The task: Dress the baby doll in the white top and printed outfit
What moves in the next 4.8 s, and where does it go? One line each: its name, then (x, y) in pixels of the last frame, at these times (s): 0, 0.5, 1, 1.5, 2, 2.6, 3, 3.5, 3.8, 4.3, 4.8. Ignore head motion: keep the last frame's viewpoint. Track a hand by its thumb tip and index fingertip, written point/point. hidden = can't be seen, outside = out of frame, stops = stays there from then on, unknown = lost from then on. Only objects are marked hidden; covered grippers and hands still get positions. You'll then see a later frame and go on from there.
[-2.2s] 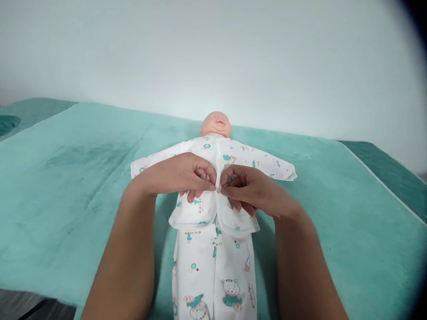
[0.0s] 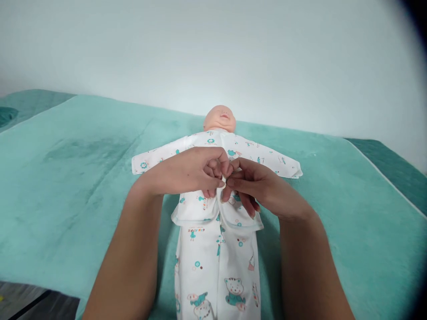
baby doll in printed pajamas: (218, 210) (218, 210) (218, 210) (218, 210) (218, 210) (218, 210) (218, 210) (218, 203) (215, 196) (217, 192) (218, 193)
white printed baby top: (220, 169) (221, 167) (221, 174) (213, 183) (217, 186) (219, 184) (219, 180) (218, 174) (218, 167) stops
left hand: (220, 185)/(226, 179) (213, 196)/(222, 190) (229, 208)/(218, 220) (172, 231)/(174, 216) (181, 227)/(178, 213) (176, 221)/(174, 229) (154, 190)/(164, 201) (178, 160)/(178, 159) (184, 154)/(179, 145) (183, 154)/(177, 143) (176, 156)/(168, 147)
right hand: (228, 182)/(225, 179) (228, 182)/(225, 181) (241, 169)/(241, 171) (254, 221)/(247, 198) (262, 266)/(257, 238) (257, 235)/(256, 234) (288, 191)/(281, 191) (254, 161)/(242, 158) (262, 159)/(249, 156) (267, 160)/(255, 156) (281, 156)/(266, 151)

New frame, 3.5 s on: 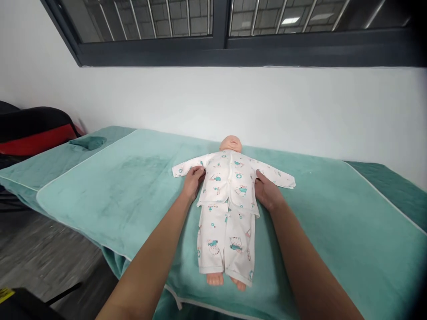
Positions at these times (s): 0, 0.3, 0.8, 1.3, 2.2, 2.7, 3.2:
left hand: (203, 168)/(202, 168) (207, 164)/(203, 159) (206, 165)/(202, 158) (201, 166)/(196, 160) (202, 168)/(199, 162) (200, 169)/(197, 163) (199, 170)/(196, 164)
right hand: (254, 170)/(246, 169) (259, 169)/(251, 167) (263, 170)/(255, 167) (276, 168)/(264, 165) (299, 175)/(291, 167) (301, 179)/(300, 173) (304, 181)/(309, 174)

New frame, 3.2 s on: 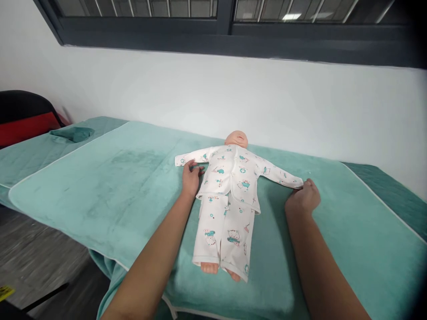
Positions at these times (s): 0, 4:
white printed baby top: (232, 172) (232, 185)
left hand: (198, 168)/(194, 161) outside
right hand: (306, 181)/(310, 175) outside

